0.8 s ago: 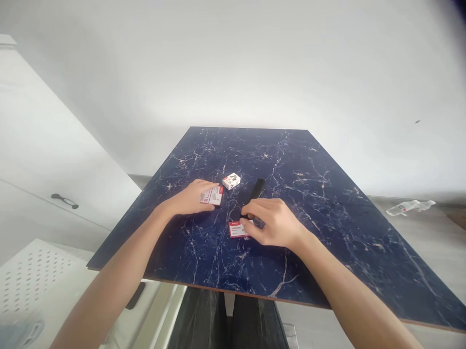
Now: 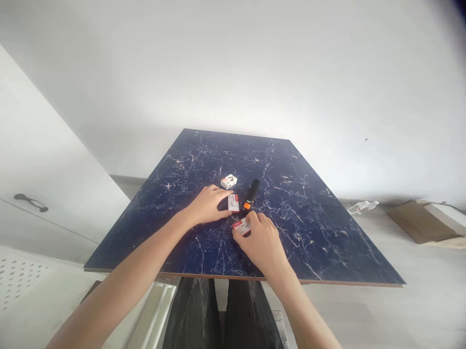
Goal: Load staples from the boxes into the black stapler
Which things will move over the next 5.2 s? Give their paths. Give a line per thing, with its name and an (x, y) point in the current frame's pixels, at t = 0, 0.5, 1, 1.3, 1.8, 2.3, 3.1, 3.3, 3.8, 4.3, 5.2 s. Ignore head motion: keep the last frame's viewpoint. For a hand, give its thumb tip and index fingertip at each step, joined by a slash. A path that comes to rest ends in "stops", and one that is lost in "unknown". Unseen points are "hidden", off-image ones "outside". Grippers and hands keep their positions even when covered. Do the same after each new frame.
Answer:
black stapler with orange tip: (251, 195) (251, 195) (251, 195) (251, 195) (247, 192) (243, 192) (246, 191) (245, 191) (246, 191) (246, 191) (258, 187)
small white box with black print: (229, 181) (229, 181) (229, 181) (229, 181) (229, 181) (229, 181) (234, 183) (233, 183) (237, 183) (237, 183) (247, 180)
red and white staple box: (242, 226) (258, 197) (257, 188) (234, 205) (234, 206) (235, 208) (236, 209) (236, 209) (237, 207) (234, 206) (249, 202)
red and white staple box: (233, 203) (238, 205) (235, 203) (235, 205) (235, 208) (235, 212) (236, 212) (236, 212) (237, 211) (234, 210) (249, 206)
red and white staple box: hidden (201, 198) (207, 201) (214, 188) (237, 202) (235, 199) (236, 198) (236, 198) (237, 197) (235, 196) (249, 192)
left hand: (233, 212)/(235, 193) (238, 214)/(243, 197) (205, 210)/(218, 194) (219, 196)/(220, 179) (243, 209)/(242, 194) (237, 212)/(239, 181) (224, 190)/(236, 183) (222, 189)/(233, 182) (237, 217)/(236, 176) (237, 212)/(237, 178) (246, 210)/(244, 184)
right hand: (240, 228)/(246, 222) (255, 193)/(254, 193) (255, 194)/(258, 184) (235, 209)/(234, 199) (246, 187)/(246, 187) (243, 186)/(245, 192) (243, 187)/(249, 193) (243, 186)/(249, 194) (243, 186)/(248, 195) (248, 185)/(250, 197) (256, 195)/(263, 192)

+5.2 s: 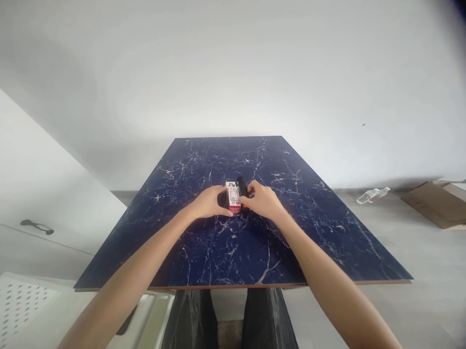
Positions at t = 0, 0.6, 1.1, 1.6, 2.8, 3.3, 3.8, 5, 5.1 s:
black stapler with orange tip: (243, 191) (317, 175) (315, 181) (315, 181) (314, 174) (255, 176) (195, 181) (206, 185) (206, 184)
small white box with black print: (232, 185) (302, 175) (295, 177) (295, 177) (297, 176) (243, 174) hidden (203, 174) (203, 174)
red and white staple box: (235, 207) (311, 188) (305, 190) (305, 190) (305, 189) (247, 191) hidden hidden hidden
red and white staple box: (235, 211) (311, 192) (305, 195) (305, 195) (304, 193) (247, 195) hidden hidden hidden
red and white staple box: (234, 197) (310, 182) (306, 184) (306, 184) (306, 183) (247, 183) (184, 179) stops
left hand: (233, 216)/(231, 189) (310, 197)/(300, 170) (225, 190)/(223, 181) (230, 192)/(230, 179) (181, 181)/(175, 165) (183, 181)/(181, 172) (183, 181)/(186, 180) stops
right hand: (243, 199)/(249, 195) (319, 179)/(321, 177) (228, 189)/(224, 185) (231, 195)/(229, 180) (311, 171)/(320, 176) (251, 175)/(255, 180) (198, 173)/(204, 175) (228, 177)/(222, 173) (225, 180)/(218, 178)

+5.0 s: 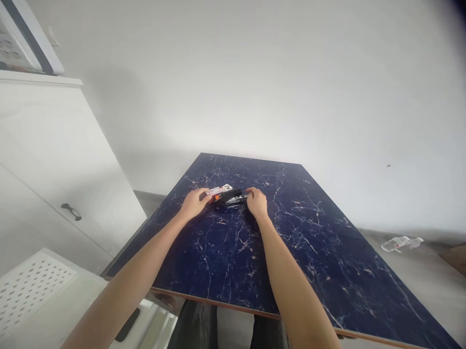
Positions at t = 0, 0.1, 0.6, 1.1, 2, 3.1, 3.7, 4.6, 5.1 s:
red and white staple box: hidden hidden (212, 192) (212, 186) (226, 194) (227, 197) stops
red and white staple box: (214, 191) (214, 191) (199, 190) hidden hidden (209, 191) stops
left hand: (210, 195)/(210, 190) (210, 194)/(210, 189) (197, 192)/(197, 189) (212, 194)/(214, 194) (221, 198)/(225, 199) (220, 192)/(221, 181) (220, 200)/(222, 194) (225, 203)/(224, 200) (221, 200)/(220, 196)
right hand: (252, 195)/(245, 191) (249, 198)/(241, 194) (251, 194)/(249, 191) (261, 194)/(262, 194) (233, 198)/(230, 199) (233, 201)/(234, 199) (234, 201)/(234, 200) (244, 199)/(245, 199) (242, 196)/(243, 195)

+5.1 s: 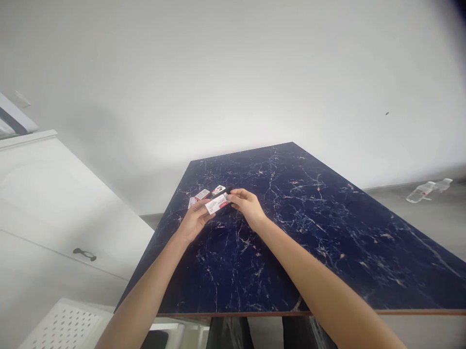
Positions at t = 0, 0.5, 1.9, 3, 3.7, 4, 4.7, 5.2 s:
red and white staple box: (217, 204) (216, 203) (215, 206) (203, 208) (200, 206) (188, 204) (205, 190) (207, 202)
red and white staple box: (202, 195) (202, 195) (202, 195) (202, 195) (202, 195) (202, 195) (207, 196) (208, 206)
left hand: (210, 206)/(209, 201) (209, 204)/(209, 199) (215, 213)/(215, 199) (215, 211)/(212, 196) (206, 211)/(204, 195) (195, 209)/(195, 194) (201, 200)/(212, 182) (216, 213)/(212, 188)
right hand: (229, 196)/(231, 194) (227, 195)/(224, 196) (225, 194)/(224, 199) (232, 205)/(231, 187) (235, 205)/(233, 191) (234, 205)/(230, 194) (233, 203)/(230, 194) (241, 197)/(238, 187)

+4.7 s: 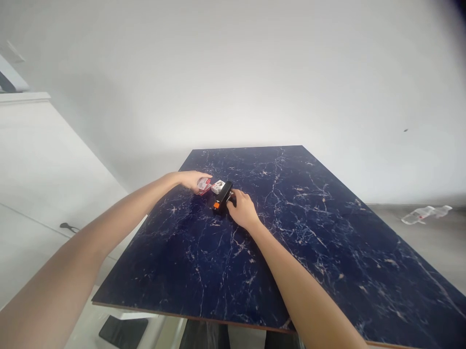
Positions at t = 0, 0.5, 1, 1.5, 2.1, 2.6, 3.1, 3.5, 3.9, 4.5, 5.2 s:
black stapler with orange tip: (223, 198) (224, 199) (225, 199) (243, 219) (250, 219) (268, 212) (257, 223) stops
small white box with black print: (218, 186) (218, 186) (221, 184) (228, 194) (230, 194) (243, 201) stops
red and white staple box: (204, 184) (205, 202) (253, 246) (253, 246) (253, 246) (253, 246) (253, 244) (246, 234) (245, 220) (246, 217) (247, 216)
red and white staple box: (205, 191) (211, 208) (218, 233) stops
left hand: (198, 193)/(212, 176) (212, 211)/(212, 183) (221, 190)/(220, 182) (219, 197)/(222, 197) (223, 194)/(229, 191) (238, 221)/(241, 210) (252, 252)/(257, 239) (243, 236)/(258, 214) (238, 208)/(246, 203) (236, 204)/(244, 198) (243, 209)/(246, 201)
right hand: (231, 202)/(229, 191) (240, 197)/(238, 186) (254, 186)/(249, 180) (252, 219)/(248, 210) (259, 216)/(257, 209) (277, 208)/(276, 202) (280, 207)/(271, 195) (287, 197)/(280, 191) (250, 215)/(246, 202) (252, 214)/(248, 204) (253, 207)/(254, 198)

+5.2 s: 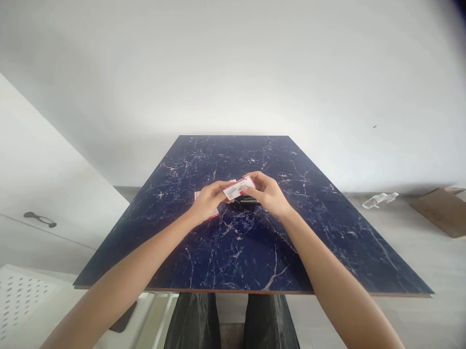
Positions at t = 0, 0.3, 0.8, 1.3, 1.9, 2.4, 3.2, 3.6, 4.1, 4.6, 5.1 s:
red and white staple box: (239, 188) (231, 185) (216, 191) (216, 190) (220, 185) (219, 185) (216, 191) (218, 188) (205, 174) (193, 165) (208, 178)
silver strip of staples: hidden hidden hidden hidden hidden hidden hidden (237, 186) (248, 175) (248, 177) (242, 183)
left hand: (233, 192)/(236, 184) (221, 185)/(227, 180) (202, 182)/(207, 178) (203, 176)/(208, 173) (218, 183)/(218, 177) (217, 184)/(216, 181) (216, 189)/(216, 184) (217, 186)/(217, 184) (202, 177)/(202, 174) (192, 171)/(191, 167) (212, 186)/(213, 179)
right hand: (243, 188)/(244, 181) (250, 178)/(247, 173) (233, 197)/(233, 194) (227, 200)/(225, 197) (241, 188)/(234, 188) (235, 194)/(231, 195) (233, 197)/(231, 200) (245, 186)/(241, 186) (253, 177)/(251, 175) (248, 181)/(243, 173) (240, 189)/(237, 183)

